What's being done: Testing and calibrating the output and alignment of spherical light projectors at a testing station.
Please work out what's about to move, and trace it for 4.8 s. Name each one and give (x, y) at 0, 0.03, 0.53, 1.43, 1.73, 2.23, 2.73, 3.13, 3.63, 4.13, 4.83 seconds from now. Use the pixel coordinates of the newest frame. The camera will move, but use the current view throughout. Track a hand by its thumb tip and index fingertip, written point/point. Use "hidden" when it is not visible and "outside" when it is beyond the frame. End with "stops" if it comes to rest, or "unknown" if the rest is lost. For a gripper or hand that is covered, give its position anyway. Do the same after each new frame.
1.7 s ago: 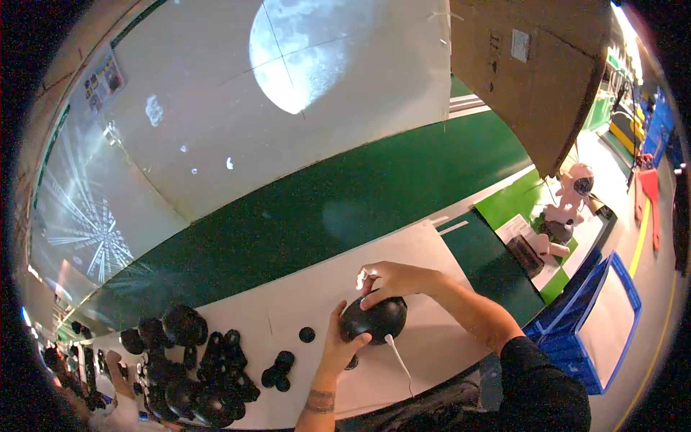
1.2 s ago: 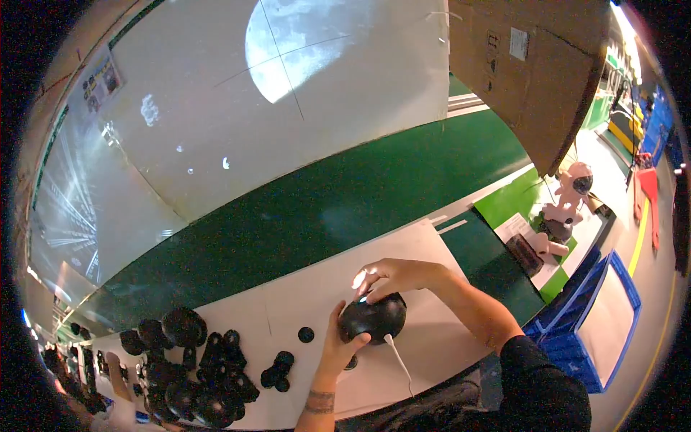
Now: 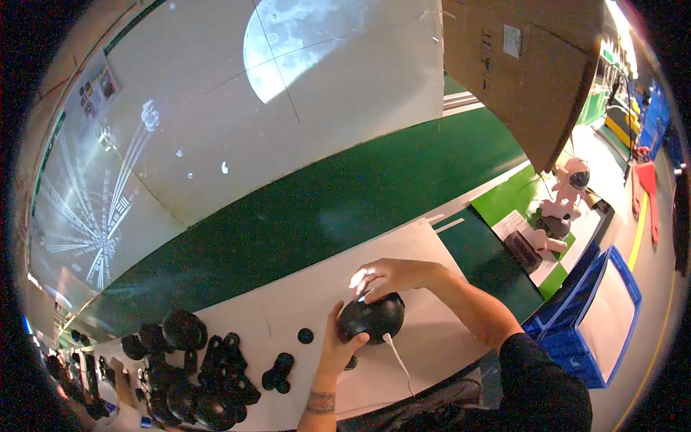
black spherical projector: (371, 318) (372, 317) (371, 317) (373, 315) (373, 316) (371, 313) (370, 315) (367, 315) (333, 300) (285, 228) hidden
white power cable: (402, 364) (402, 364) (402, 364) (402, 364) (402, 364) (402, 364) (403, 367) (405, 394) (393, 391) (384, 388) (401, 374)
left hand: (369, 334)/(341, 301) (370, 334)/(341, 301) (370, 335)/(340, 303) (343, 326)/(328, 302) (319, 319)/(312, 303) (366, 339)/(339, 299) (374, 340)/(346, 300) (369, 337)/(350, 305) (323, 308)/(322, 290) (289, 238)/(275, 226) unknown
right hand: (364, 304)/(354, 288) (364, 304)/(353, 289) (362, 306)/(357, 289) (403, 272)/(394, 263) (404, 264)/(399, 264) (406, 293)/(398, 276) (397, 338)/(387, 335) (401, 362)/(403, 355) (377, 382)/(382, 371) (373, 370)/(369, 361) (382, 364)/(377, 360)

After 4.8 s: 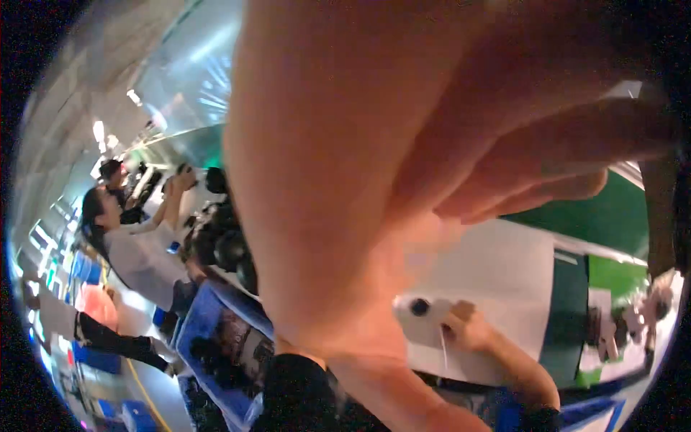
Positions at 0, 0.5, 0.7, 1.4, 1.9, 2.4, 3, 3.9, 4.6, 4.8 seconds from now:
black spherical projector: hidden hidden hidden hidden (273, 268) (269, 270) (271, 270) (411, 288) (481, 303) (479, 304)
white power cable: (445, 351) (452, 331) (454, 342) (453, 357) (458, 357) (459, 355) (462, 351) (485, 347) (526, 360) (525, 359)
right hand: (443, 331)/(444, 324) (448, 328)/(446, 319) (452, 327)/(452, 320) (450, 330)/(449, 324) (450, 327)/(451, 324) (448, 329)/(451, 321) (453, 324)/(454, 317) (480, 320)/(485, 310) (520, 320)/(524, 304) (523, 317)/(528, 303)

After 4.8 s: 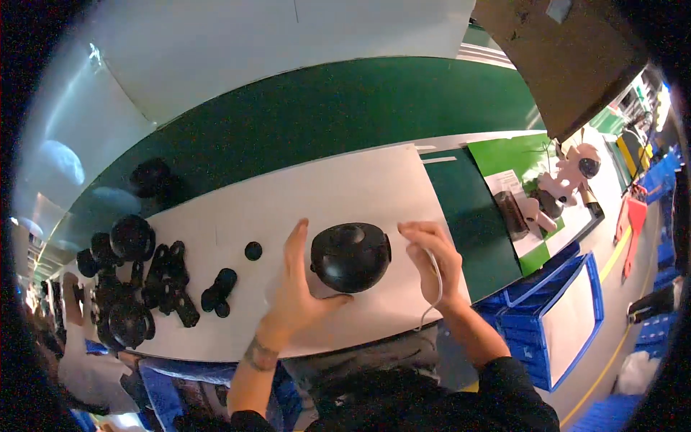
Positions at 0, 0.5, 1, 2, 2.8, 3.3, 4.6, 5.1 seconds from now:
black spherical projector: (350, 257) (358, 259) (359, 257) (359, 253) (349, 254) (361, 256) (363, 256) (355, 237)
white power cable: (439, 289) (403, 262) (355, 313) (348, 326) (358, 322) stops
black slide tray: hidden hidden hidden hidden hidden (324, 271) (293, 230) (293, 230)
left hand: (349, 292)/(301, 221) (361, 302)/(326, 235) unknown
right hand: (408, 247)/(404, 230) (384, 214)/(374, 203) (365, 296)/(374, 291) (369, 286)/(367, 282) (354, 262)/(361, 198) (373, 281)/(365, 202) (376, 286)/(373, 215) (365, 219)/(376, 186)

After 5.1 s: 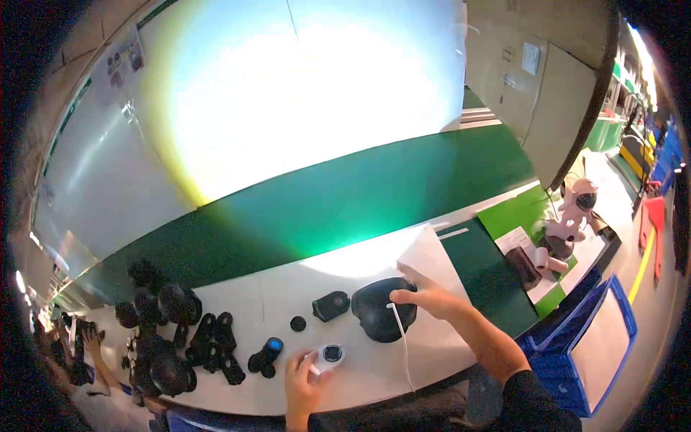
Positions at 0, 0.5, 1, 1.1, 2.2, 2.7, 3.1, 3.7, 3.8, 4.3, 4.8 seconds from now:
black spherical projector: (383, 309) (384, 321) (398, 310) (410, 303) (387, 316) (383, 321) (378, 323) stops
white slide tray with test disc: (327, 357) (331, 358) (327, 359) (329, 358) (326, 360) (338, 342) (339, 338) (339, 341) (340, 341) hidden hidden
left hand: (331, 372)/(315, 355) (331, 371)/(316, 354) (334, 373)/(317, 356) (331, 373)/(317, 355) (326, 375)/(313, 356) (336, 354)/(331, 340) (353, 344)/(327, 316) (340, 347)/(330, 325) (342, 348)/(332, 327) (385, 356)/(342, 316) (378, 345)/(341, 309)
right hand: (390, 294)/(399, 265) (395, 343)/(394, 277) (395, 329)/(427, 277) (408, 307)/(436, 268) (397, 324)/(404, 270) (398, 336)/(395, 274) (392, 341)/(390, 279) (393, 342)/(389, 279) (393, 343)/(388, 279) (387, 345)/(385, 282) (386, 344)/(385, 280)

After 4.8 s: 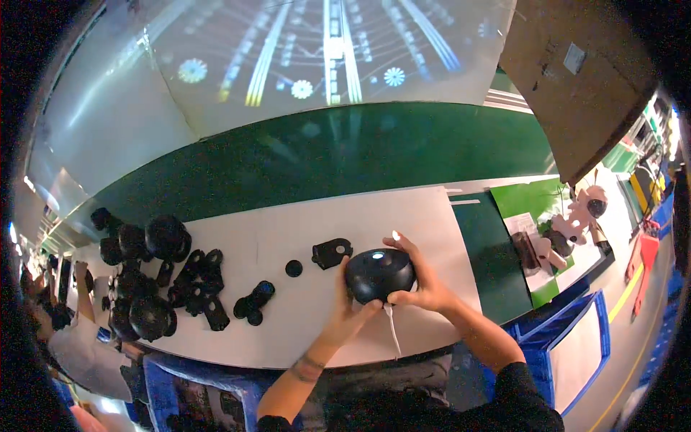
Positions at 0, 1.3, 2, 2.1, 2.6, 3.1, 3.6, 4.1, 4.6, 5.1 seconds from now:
black spherical projector: (380, 276) (374, 283) (367, 282) (367, 282) (367, 285) (370, 285) (364, 286) stops
left hand: (379, 301)/(344, 257) (371, 298)/(351, 265) (359, 293)/(339, 266) (359, 293)/(341, 268) (361, 296)/(343, 267) (364, 297)/(344, 266) (357, 296)/(340, 265) (359, 297)/(341, 266) (357, 296)/(340, 265) (353, 295)/(337, 264)
right hand: (388, 301)/(397, 232) (383, 256)/(367, 239) (368, 255)/(357, 239) (372, 251)/(358, 242) (372, 255)/(359, 244) (374, 258)/(357, 245) (371, 256)/(355, 241) stops

